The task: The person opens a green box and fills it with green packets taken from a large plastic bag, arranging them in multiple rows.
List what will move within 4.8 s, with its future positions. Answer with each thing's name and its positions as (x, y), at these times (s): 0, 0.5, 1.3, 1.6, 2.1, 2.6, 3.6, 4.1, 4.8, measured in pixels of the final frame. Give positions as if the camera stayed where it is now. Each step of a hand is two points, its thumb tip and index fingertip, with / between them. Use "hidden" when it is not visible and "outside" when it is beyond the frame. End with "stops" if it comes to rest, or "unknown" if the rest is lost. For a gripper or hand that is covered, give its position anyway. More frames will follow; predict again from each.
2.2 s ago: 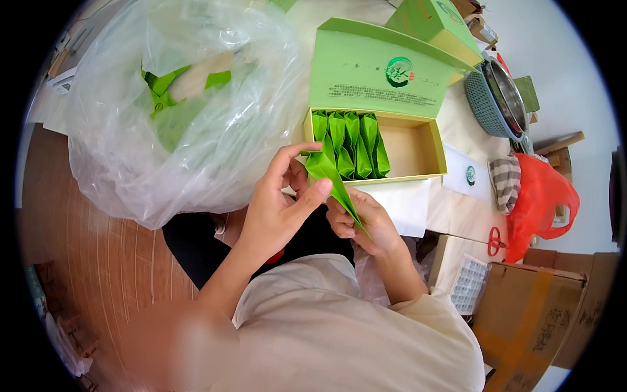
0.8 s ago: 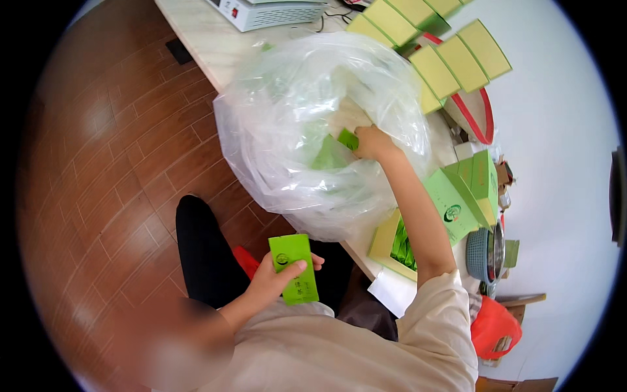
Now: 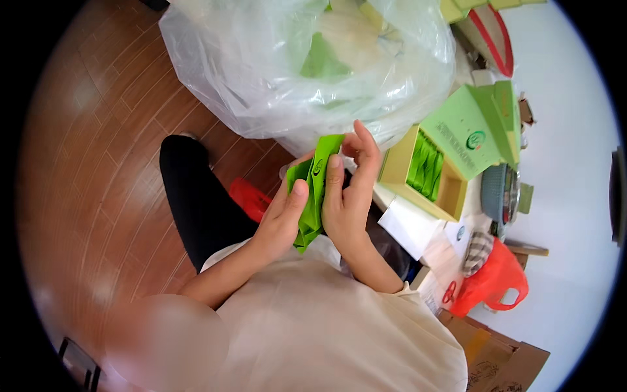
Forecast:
green tea packet: (298, 196) (282, 253) (293, 225) (280, 209) (292, 201) (346, 210) (399, 189) (402, 178) (436, 179)
green tea packet: (319, 181) (311, 245) (326, 195) (311, 195) (301, 195) (356, 212) (445, 176) (448, 178) (456, 193)
left hand: (295, 177)/(315, 160) (302, 226)/(313, 233) (308, 212)/(312, 199) (279, 182)/(291, 178) (308, 200)/(298, 160) (353, 216)/(354, 177) (406, 197)/(409, 170) (407, 132)/(411, 137) (443, 167)/(455, 160)
right hand: (335, 157)/(348, 125) (337, 200)/(325, 178) (347, 188)/(346, 176) (343, 184)/(335, 173) (316, 215)/(321, 194) (368, 209)/(377, 199) (447, 177)/(448, 180) (446, 182)/(446, 184) (459, 194)/(461, 192)

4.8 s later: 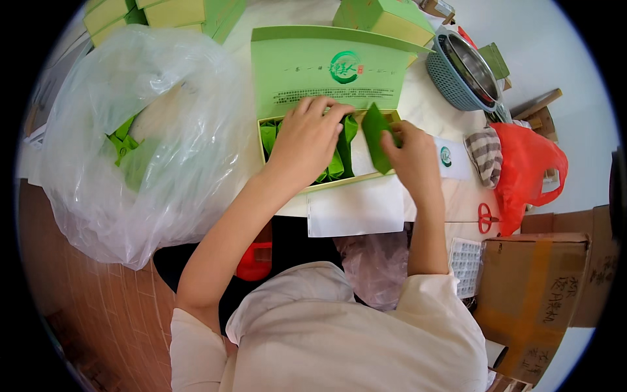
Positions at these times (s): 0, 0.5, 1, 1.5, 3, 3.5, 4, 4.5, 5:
green tea packet: (378, 138) (357, 129) (353, 148) (346, 146) stops
green tea packet: hidden hidden hidden hidden (154, 120) (191, 259) (216, 267) (215, 280) (213, 278)
left hand: (333, 128)/(342, 107) (295, 151)/(296, 122) (284, 141)/(280, 115) (265, 203)/(278, 186) (200, 225)/(173, 205) (172, 261)/(186, 237) (203, 291)/(216, 269) (205, 280)/(214, 275) (201, 274)/(211, 270)
right hand: (387, 133)/(392, 127) (365, 124)/(371, 116) (351, 121)/(355, 122) (368, 119)/(370, 124) (143, 109)/(152, 106) (179, 218)/(177, 208) (198, 307)/(180, 283) (221, 291)/(198, 270) (234, 296)/(218, 292)

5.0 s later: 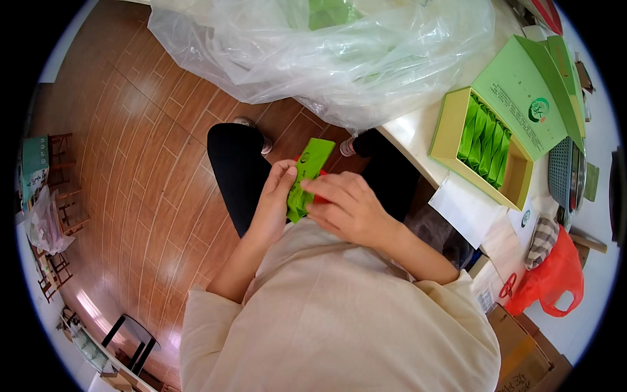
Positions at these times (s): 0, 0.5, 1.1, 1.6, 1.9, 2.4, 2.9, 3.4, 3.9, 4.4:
green tea packet: (307, 178) (532, 173) (516, 153) (510, 148) (497, 154) hidden hidden hidden hidden hidden
left hand: (290, 166)/(302, 168) (320, 141)/(340, 146) (439, 181)/(454, 154) (449, 178)/(459, 169) (450, 170)/(457, 163) (427, 166)/(437, 163) (362, 127)/(362, 111) (359, 121)/(358, 105) (359, 99)/(357, 81) (357, 103)/(354, 85)
right hand: (320, 211)/(311, 198) (535, 183)/(532, 188) (522, 166)/(520, 170) (517, 159)/(512, 165) (504, 157)/(499, 162) (394, 3)/outside (336, 1)/(337, 1) outside outside outside

